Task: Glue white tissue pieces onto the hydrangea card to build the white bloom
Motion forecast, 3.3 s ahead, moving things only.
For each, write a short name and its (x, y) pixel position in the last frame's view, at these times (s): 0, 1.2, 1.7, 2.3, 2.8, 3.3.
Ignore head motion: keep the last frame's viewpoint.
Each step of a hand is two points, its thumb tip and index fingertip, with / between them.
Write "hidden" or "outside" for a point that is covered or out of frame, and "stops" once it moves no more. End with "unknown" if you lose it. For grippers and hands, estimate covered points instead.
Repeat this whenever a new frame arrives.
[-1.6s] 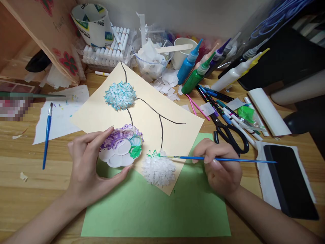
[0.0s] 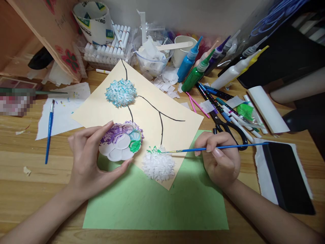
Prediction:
thin blue paintbrush: (214, 148) hidden (231, 187) (226, 161) (198, 163) (213, 145)
left hand: (125, 153)/(115, 122) (127, 155)/(114, 122) (128, 156)/(113, 122) (129, 155)/(116, 123) (131, 156)/(119, 127) (129, 154)/(115, 125)

